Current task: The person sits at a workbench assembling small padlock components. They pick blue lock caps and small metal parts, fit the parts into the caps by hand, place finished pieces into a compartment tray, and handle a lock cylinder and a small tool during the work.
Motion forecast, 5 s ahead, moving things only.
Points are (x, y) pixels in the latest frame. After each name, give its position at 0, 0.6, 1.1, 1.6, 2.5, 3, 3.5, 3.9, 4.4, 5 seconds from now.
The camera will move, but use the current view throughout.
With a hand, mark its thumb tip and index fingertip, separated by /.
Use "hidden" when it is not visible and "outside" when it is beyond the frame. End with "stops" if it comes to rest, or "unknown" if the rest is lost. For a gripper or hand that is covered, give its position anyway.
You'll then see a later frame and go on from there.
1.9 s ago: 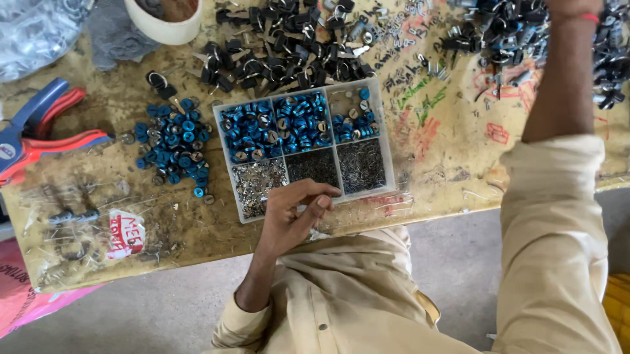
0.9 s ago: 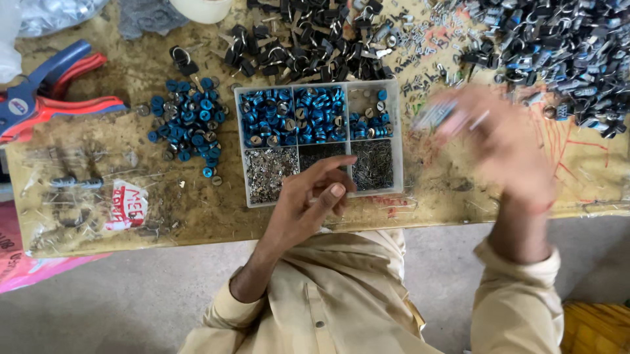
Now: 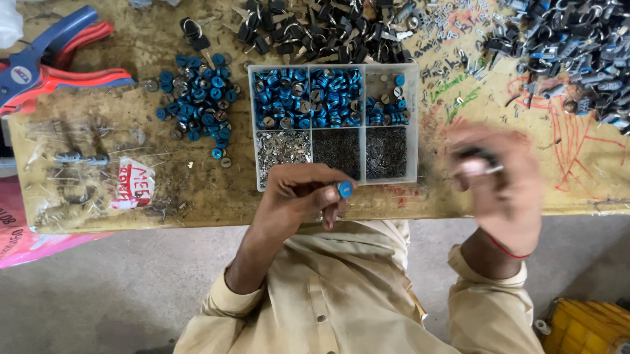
metal lock cylinder: (337, 188) (344, 193) (344, 186) (346, 193) (350, 198) (309, 204) (259, 196) (248, 192) (241, 175) (197, 148)
black-headed keys on a ring: (479, 165) (416, 187) (373, 175) (369, 172) (393, 183) (409, 190) (282, 197) hidden hidden hidden
blue lock cap: (345, 189) (351, 193) hidden hidden hidden (315, 206) (267, 193) (245, 192) (244, 168) hidden
left hand: (338, 192)/(349, 185) (346, 196)/(361, 191) (347, 193)/(354, 180) (347, 200)/(354, 178) (354, 205)/(361, 196) (308, 210)/(319, 197) (267, 203)/(271, 183) (255, 198)/(256, 180) (248, 176)/(249, 161) (194, 151)/(198, 137)
right hand: (462, 166)/(451, 146) (413, 196)/(424, 176) (388, 188)/(401, 161) (358, 199)/(358, 186) (392, 206)/(373, 190) (382, 186)/(371, 174) (309, 197)/(264, 184) (281, 203)/(236, 184) (277, 187)/(239, 158) (222, 122)/(213, 109)

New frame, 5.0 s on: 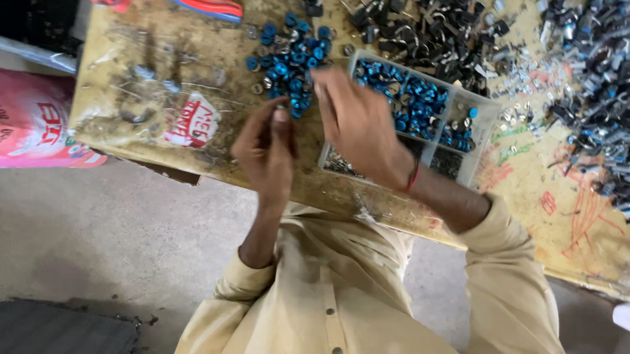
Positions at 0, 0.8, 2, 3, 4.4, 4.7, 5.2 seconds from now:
metal lock cylinder: (285, 108) (374, 161) (386, 227) (381, 206) (389, 213) (387, 211) (385, 209)
blue lock cap: hidden hidden (374, 133) (417, 193) hidden hidden (412, 197)
left hand: (285, 110)/(288, 99) (364, 161)/(376, 155) (384, 228)/(396, 223) (370, 202)/(384, 202) (380, 209)/(389, 206) (378, 207)/(386, 203) (373, 204)/(381, 204)
right hand: (318, 93)/(317, 77) (482, 141)/(488, 129) (374, 145)/(388, 142) (416, 202)/(421, 184) (404, 215)/(400, 209) (403, 212)/(397, 208) (417, 209)/(412, 185)

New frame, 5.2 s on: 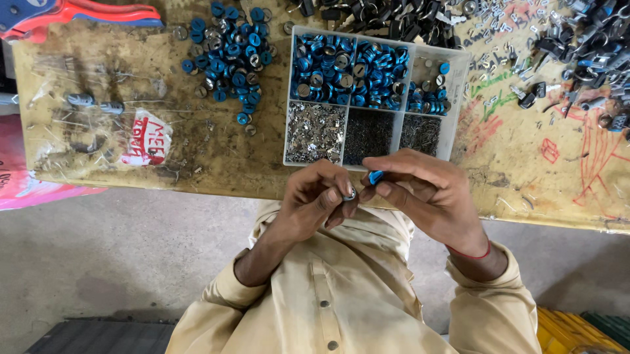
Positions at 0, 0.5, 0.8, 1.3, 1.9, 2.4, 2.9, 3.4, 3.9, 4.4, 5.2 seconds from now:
metal lock cylinder: (348, 195) (356, 202) (348, 209) (365, 188) (364, 176) (369, 186) (397, 152) (446, 242) hidden hidden hidden
black-headed keys on a ring: (532, 95) (532, 95) (532, 95) (542, 92) (467, 142) (392, 193) (428, 154) (467, 224) hidden hidden hidden
blue lock cap: (375, 177) (362, 201) (354, 210) (370, 190) (369, 177) (385, 167) (409, 153) (453, 235) hidden hidden hidden
metal lock cylinder: hidden hidden hidden hidden hidden hidden hidden hidden hidden outside (592, 7)
black-headed keys on a ring: hidden hidden hidden hidden hidden hidden hidden hidden hidden outside (602, 25)
left hand: (334, 192)/(345, 190) (349, 202)/(355, 199) (348, 210)/(354, 189) (364, 189)/(374, 183) (365, 176)/(367, 174) (367, 183)/(366, 171) (383, 164)/(383, 112) (365, 142)/(365, 87) (360, 125)/(362, 86) (366, 126)/(375, 106) (376, 136)/(388, 120)
right hand: (383, 189)/(371, 165) (373, 198)/(370, 195) (362, 208)/(372, 192) (528, 108)/(535, 92) (405, 189)/(378, 159) (389, 213)/(355, 178) (428, 148)/(440, 135) (468, 185)/(454, 176) (625, 22)/(622, 10) outside outside/(622, 5)

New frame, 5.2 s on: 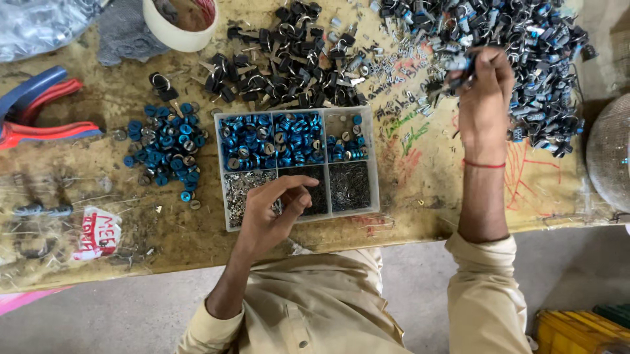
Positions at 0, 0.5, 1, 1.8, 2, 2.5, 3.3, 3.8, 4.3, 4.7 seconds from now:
metal lock cylinder: (455, 63) (450, 66) (445, 69) (313, 214) (310, 212) (304, 216) (294, 220) (301, 220) (299, 221) (294, 220)
black-headed keys on a ring: (467, 75) (427, 68) (468, 75) (336, 214) (331, 212) (351, 206) (365, 205) (323, 218) (352, 248) (348, 237)
blue lock cap: hidden hidden hidden (322, 213) (317, 211) (310, 215) (295, 219) (306, 218) stops
left hand: (308, 195)/(314, 181) (298, 202)/(300, 182) (292, 199)/(295, 177) (320, 222)/(323, 205) (317, 221)/(320, 203) (304, 220)/(313, 208) (279, 224)/(306, 215) (297, 227)/(308, 208) (310, 227)/(299, 205) (304, 226)/(298, 205)
right hand: (483, 54)/(474, 59) (436, 64)/(439, 58) (464, 65)/(468, 64) (350, 216)/(333, 205) (348, 212)/(324, 201) (387, 203)/(358, 194) (364, 212)/(362, 187) (345, 220)/(327, 212) (335, 228)/(316, 210) (335, 229)/(321, 207)

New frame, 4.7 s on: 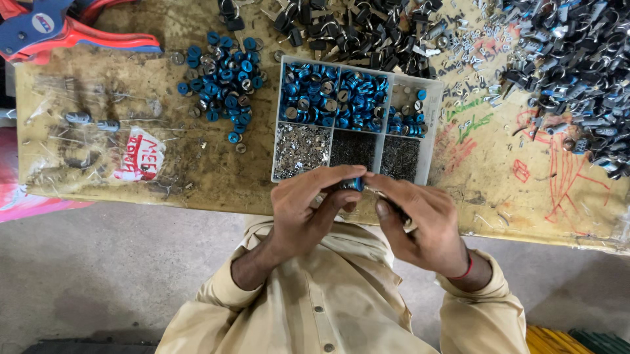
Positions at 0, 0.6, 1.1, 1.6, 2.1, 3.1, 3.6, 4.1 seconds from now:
metal lock cylinder: (346, 184) (328, 177) (299, 160) (237, 130) (269, 153) (346, 183) (345, 184) (359, 190)
black-headed keys on a ring: (400, 212) (383, 191) (337, 159) (291, 128) (363, 94) (433, 106) (458, 110) (469, 129)
blue lock cap: (358, 184) (337, 177) (302, 158) (253, 87) hidden hidden hidden hidden
blue lock cap: (421, 94) (421, 94) (421, 94) (421, 94) (420, 94) (419, 95) (430, 98) (366, 190)
left hand: (356, 192)/(358, 169) (332, 183)/(337, 166) (303, 166)/(310, 149) (230, 139)/(241, 121) (253, 158)/(271, 145) (333, 180)/(345, 181) (337, 179)/(346, 183) (352, 189)/(358, 191)
right hand: (385, 202)/(380, 177) (384, 203)/(352, 174) (349, 185)/(312, 152) (273, 104)/(263, 86) (344, 92)/(332, 79) (422, 104)/(426, 95) (430, 105)/(438, 98) (377, 186)/(374, 186)

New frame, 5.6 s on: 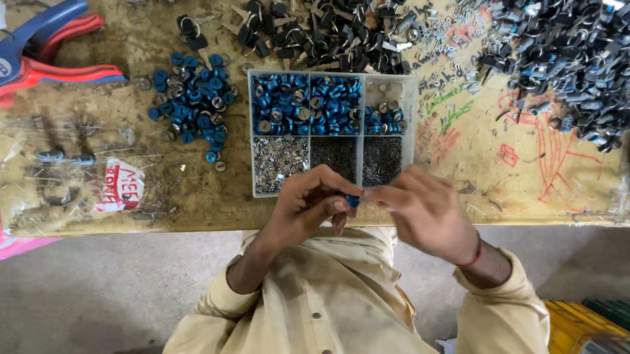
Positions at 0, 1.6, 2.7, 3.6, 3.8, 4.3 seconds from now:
metal lock cylinder with blue cap: hidden hidden (491, 39) (339, 189) (339, 202) (308, 193)
black-headed keys on a ring: hidden hidden (511, 70) (407, 189) (416, 197) (356, 200)
left hand: (343, 200)/(350, 192) (329, 179)/(340, 173) (340, 178)/(349, 156) (341, 196)/(350, 185) (336, 208)/(348, 196) (309, 198)/(318, 179)

